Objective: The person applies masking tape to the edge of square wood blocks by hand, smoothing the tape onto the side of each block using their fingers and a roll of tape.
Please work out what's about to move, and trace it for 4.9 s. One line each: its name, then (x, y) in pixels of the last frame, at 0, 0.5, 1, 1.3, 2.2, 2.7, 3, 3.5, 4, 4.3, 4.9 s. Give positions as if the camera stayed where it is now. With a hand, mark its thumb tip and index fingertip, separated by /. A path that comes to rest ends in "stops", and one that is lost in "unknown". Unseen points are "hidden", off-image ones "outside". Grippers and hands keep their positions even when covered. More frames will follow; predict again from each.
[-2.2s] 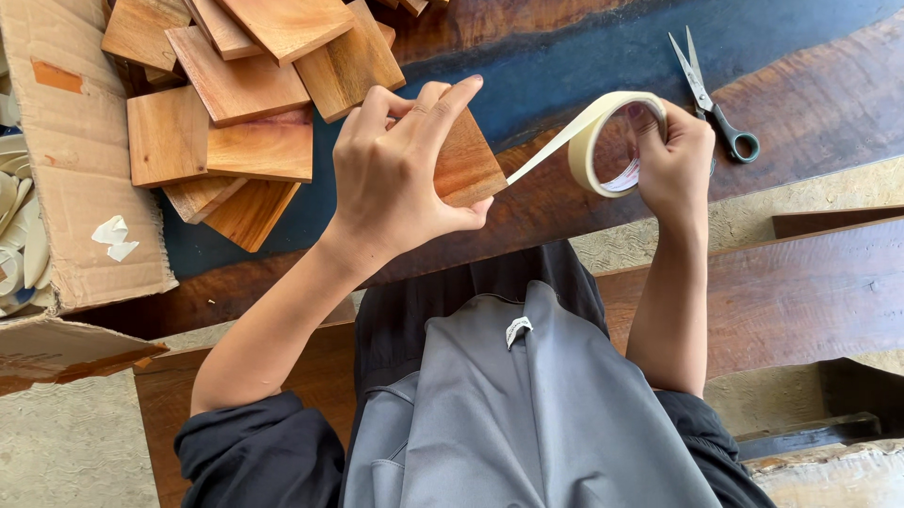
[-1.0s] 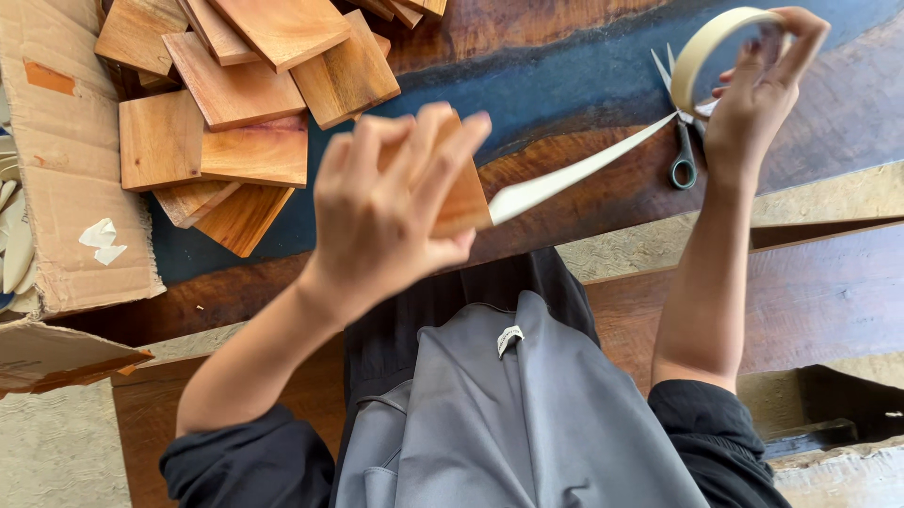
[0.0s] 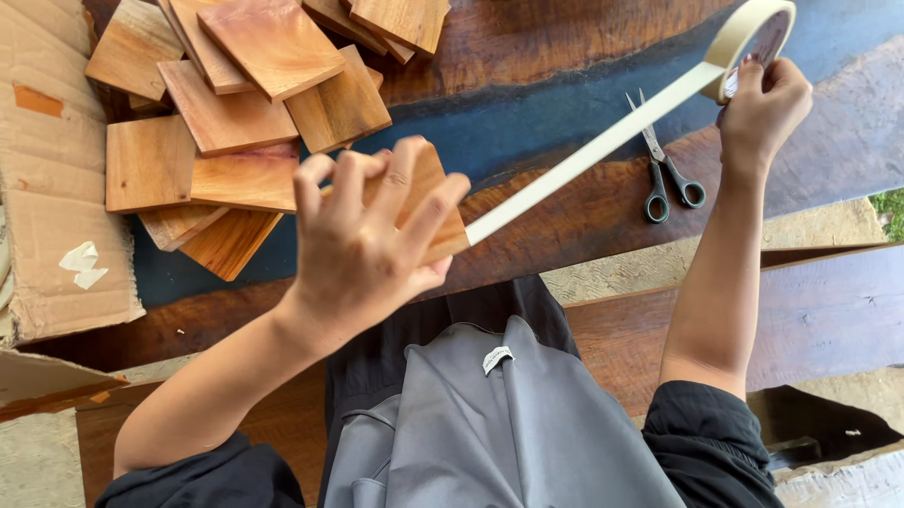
square wood block: (410, 209) (407, 244) (351, 236) (348, 248) (469, 214) (482, 173) (504, 172) (499, 164) (500, 163) (500, 157) (484, 157)
roll of masking tape: (749, 49) (791, 52) (725, 90) (771, 59) (765, 77) stops
left hand: (445, 233)/(453, 183) (432, 258)/(446, 233) (402, 258)/(378, 216) (395, 275)/(379, 238) (479, 248)/(492, 161) (483, 227)/(521, 140) (471, 200)/(536, 125) (443, 188)/(512, 123) (457, 166)/(468, 166) (485, 213)/(474, 162) (453, 182)/(457, 184)
right hand: (754, 62)/(738, 81) (743, 90)/(763, 96) (764, 77)/(769, 51) (793, 50)/(783, 67) unknown

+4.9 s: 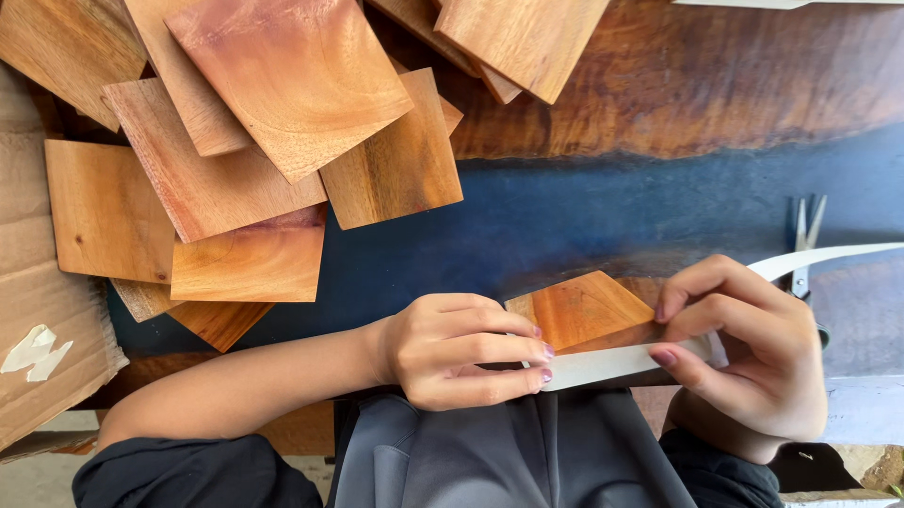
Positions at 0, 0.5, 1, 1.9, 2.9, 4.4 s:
square wood block: (586, 322) (587, 317) (585, 333) (591, 349) (592, 346) (595, 342)
left hand: (536, 374)/(540, 379) (536, 370)/(539, 366) (546, 405)/(540, 356) (559, 392)/(563, 375) (564, 398)/(569, 390) (556, 351)/(565, 350)
right hand: (658, 348)/(675, 352) (658, 350)/(681, 353) (659, 329)/(678, 348) (663, 356)/(679, 371) (664, 360)/(678, 376) (657, 332)/(677, 358)

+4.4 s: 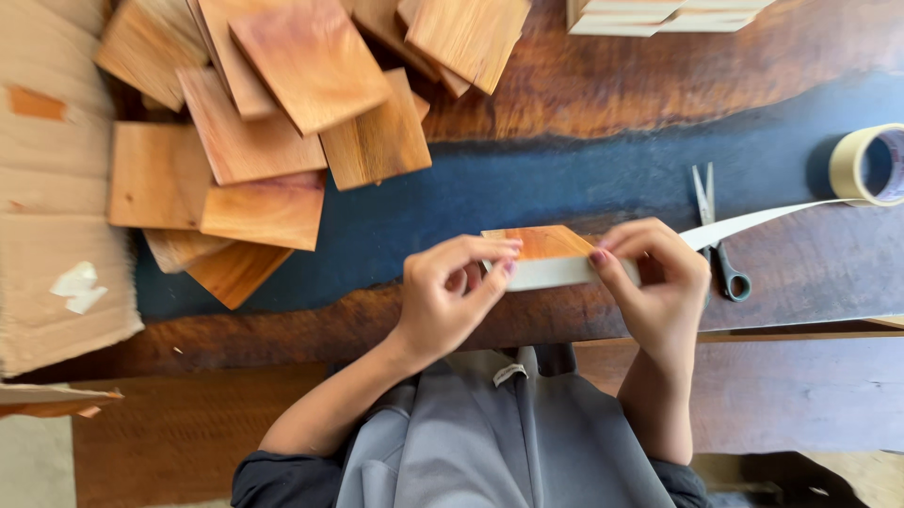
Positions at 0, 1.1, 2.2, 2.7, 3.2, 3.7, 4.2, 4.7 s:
square wood block: (540, 254) (550, 247) (578, 250) (610, 262) (573, 269) (544, 286) stops
left hand: (508, 259)/(515, 257) (546, 231)/(516, 231) (552, 240)/(600, 219) (590, 262)/(631, 236) (557, 267)/(579, 240) (525, 288)/(532, 275) (506, 292)/(504, 297) (505, 292)/(511, 301)
right hand: (587, 244)/(607, 267) (588, 226)/(601, 243) (599, 238)/(600, 252) (666, 255)/(665, 272) (620, 249)/(628, 269) (596, 260)/(616, 270) (603, 276)/(611, 272) (602, 281)/(605, 283)

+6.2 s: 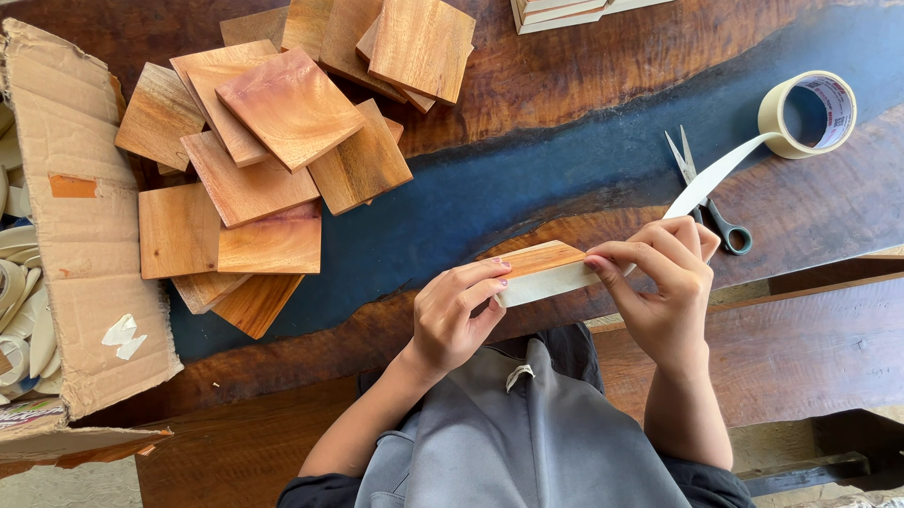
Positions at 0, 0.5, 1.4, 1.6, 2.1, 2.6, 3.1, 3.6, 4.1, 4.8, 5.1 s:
square wood block: (541, 270) (539, 268) (535, 270) (539, 264) (541, 270) (536, 270) (556, 263) (551, 259) (515, 280) stops
roll of masking tape: (807, 114) (807, 114) (807, 114) (807, 114) (807, 114) (807, 114) (807, 114) (776, 149) (721, 183) (717, 192) (717, 192)
left hand: (505, 281)/(508, 281) (504, 280)/(506, 279) (561, 298)/(567, 254) (562, 294)/(578, 250) (493, 303)/(501, 251) (541, 280)/(551, 235) (535, 257)/(560, 238) (520, 265)/(518, 250) (480, 294)/(478, 285) (477, 299)/(478, 311) (478, 300)/(478, 310)
right hand: (591, 250)/(594, 258) (587, 246)/(591, 254) (584, 251)/(591, 256) (587, 249)/(592, 255) (586, 253)/(593, 258) (587, 251)/(591, 254) (601, 247)/(597, 252) (618, 226)/(620, 236) (572, 271)/(575, 274) (565, 261)/(575, 271) (563, 258)/(574, 267)

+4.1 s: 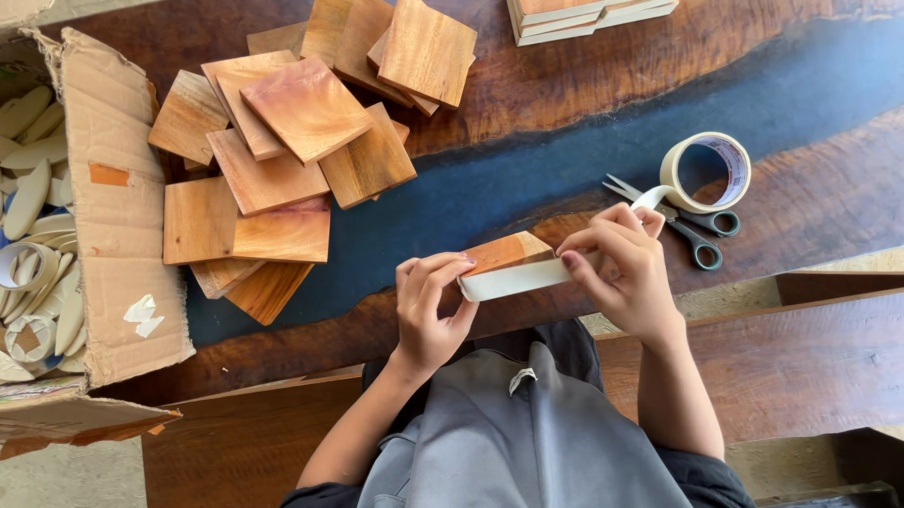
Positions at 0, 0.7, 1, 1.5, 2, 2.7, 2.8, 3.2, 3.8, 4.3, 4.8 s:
square wood block: (508, 262) (506, 262) (506, 262) (506, 262) (506, 259) (504, 245) stops
roll of masking tape: (705, 172) (695, 173) (695, 173) (695, 173) (695, 173) (688, 175) (677, 181) stops
left hand: (476, 278)/(473, 267) (473, 283)/(472, 290) (473, 284)/(472, 290) (474, 285)/(475, 294) (472, 278)/(472, 284) (471, 258)/(469, 255) (470, 259)/(469, 257) (473, 263)/(467, 263) (473, 263)/(472, 261) (476, 255)/(460, 244) (482, 258)/(479, 254)
right hand: (562, 253)/(566, 257) (555, 243)/(565, 253) (554, 241)/(564, 250) (553, 239)/(561, 247) (551, 236)/(553, 240) (554, 240)/(567, 253) (556, 242)/(570, 255) (553, 231)/(564, 241) (555, 233)/(557, 234) (546, 226)/(544, 221) (554, 243)/(568, 248)

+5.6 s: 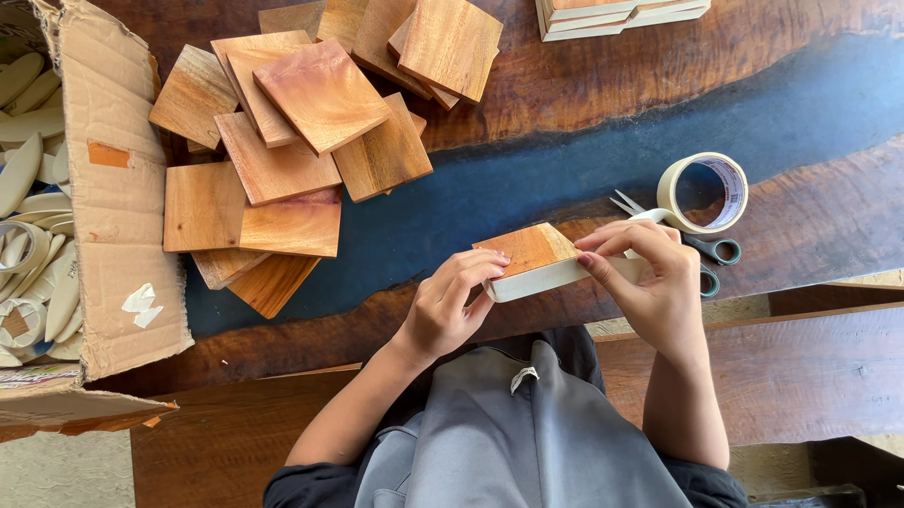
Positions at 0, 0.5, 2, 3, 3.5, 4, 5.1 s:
square wood block: (531, 257) (530, 257) (532, 244) (534, 245) (531, 243) (531, 244) (518, 240)
left hand: (506, 274)/(507, 270) (509, 270)/(506, 265) (510, 261)/(519, 264) (513, 266)/(523, 266) (509, 261)/(497, 259) (510, 263)/(498, 257) (489, 253)/(493, 241)
right hand: (577, 252)/(595, 268) (576, 242)/(594, 260) (583, 252)/(596, 270) (584, 248)/(596, 269) (582, 245)/(595, 265) (582, 242)/(595, 262) (572, 225)/(584, 242)

